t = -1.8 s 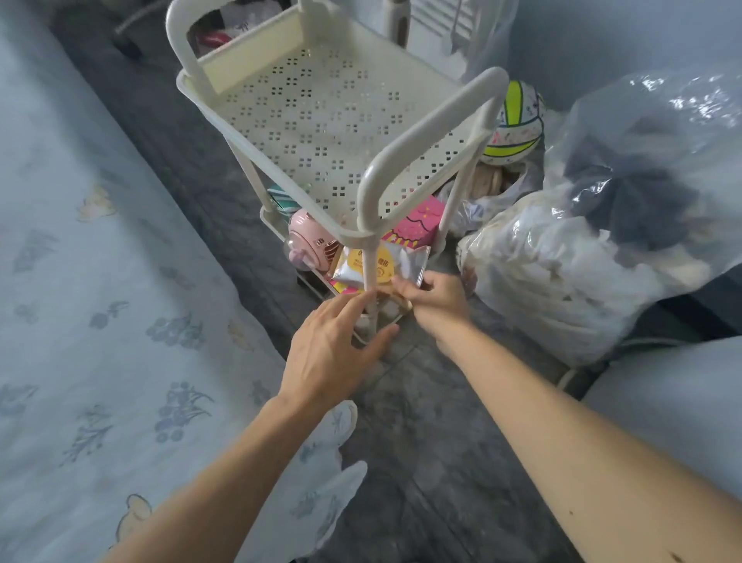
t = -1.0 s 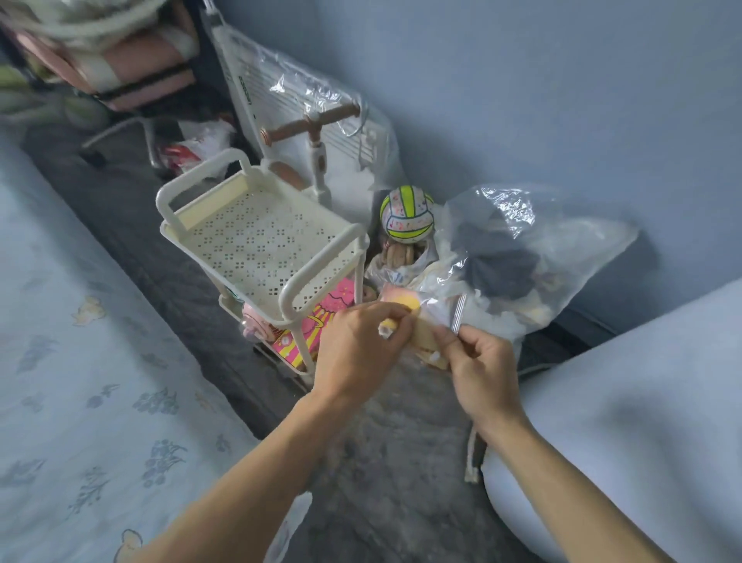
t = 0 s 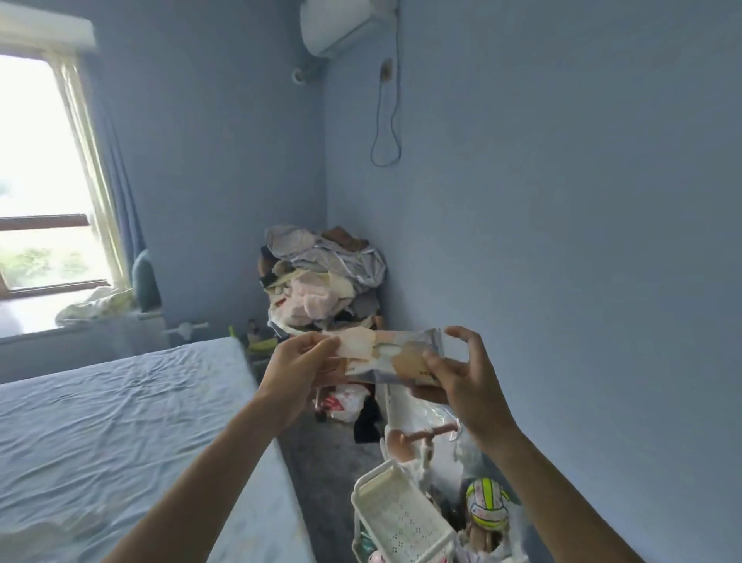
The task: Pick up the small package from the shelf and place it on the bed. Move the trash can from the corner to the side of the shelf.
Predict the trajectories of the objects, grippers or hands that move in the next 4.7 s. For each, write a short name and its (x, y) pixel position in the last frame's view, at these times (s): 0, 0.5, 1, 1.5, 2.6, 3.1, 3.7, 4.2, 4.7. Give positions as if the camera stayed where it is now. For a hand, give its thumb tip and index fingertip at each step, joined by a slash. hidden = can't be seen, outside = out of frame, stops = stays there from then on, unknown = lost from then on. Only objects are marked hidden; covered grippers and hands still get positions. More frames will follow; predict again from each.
small silver snack packet: (384, 355) (66, 422) outside outside outside hidden hidden hidden hidden
left hand: (337, 343)/(340, 349) (76, 421)/(97, 413) outside outside outside outside outside (92, 372)/(149, 331) outside/(618, 484)
right hand: (426, 354)/(437, 334) (162, 413)/(163, 389) (23, 521)/(38, 493) outside (27, 469)/(74, 425) outside/(25, 304) (5, 345)/(96, 305) (170, 416)/(281, 359) unknown

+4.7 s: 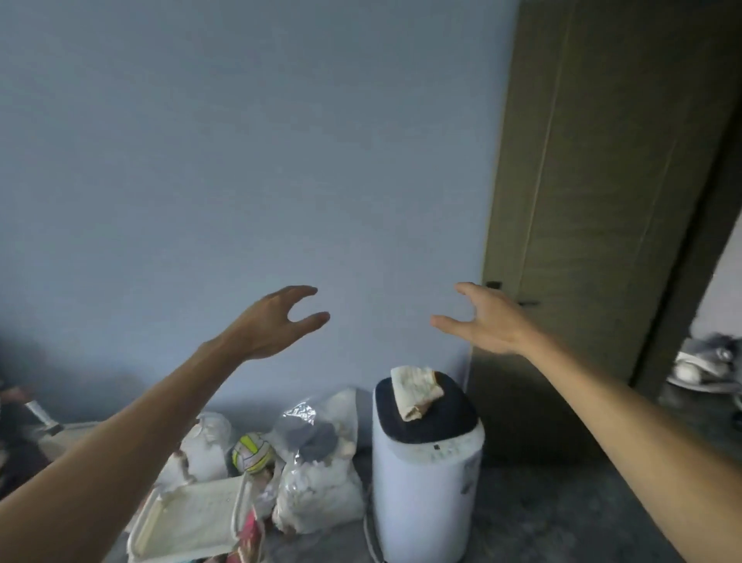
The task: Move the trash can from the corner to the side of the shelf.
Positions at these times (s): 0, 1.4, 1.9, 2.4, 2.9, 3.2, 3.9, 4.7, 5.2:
white trash can with black liner: hidden outside outside outside outside outside outside (622, 312) (445, 340)
left hand: (327, 312)/(315, 291) outside outside outside outside outside outside (569, 278)/(565, 281) (403, 317)/(385, 304)
right hand: (428, 317)/(456, 281) outside outside outside outside outside outside (667, 313)/(672, 307) (473, 334)/(475, 327)

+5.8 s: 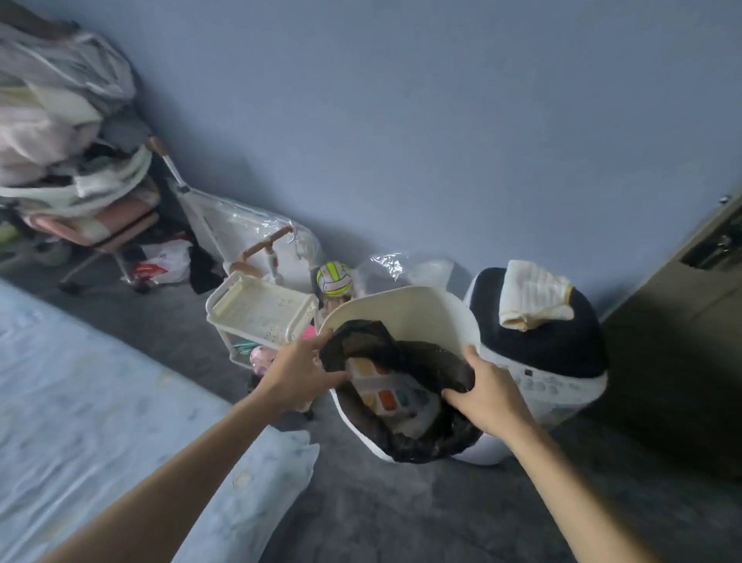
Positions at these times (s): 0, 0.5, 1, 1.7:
white trash can with black liner: (400, 374) (357, 467) (341, 513) (339, 527)
left hand: (350, 376)/(334, 331) (326, 474)/(316, 439) (315, 522)/(302, 485) (317, 517)/(314, 481)
right hand: (441, 391)/(457, 357) (381, 476)/(401, 440) (364, 524)/(377, 485) (366, 507)/(378, 473)

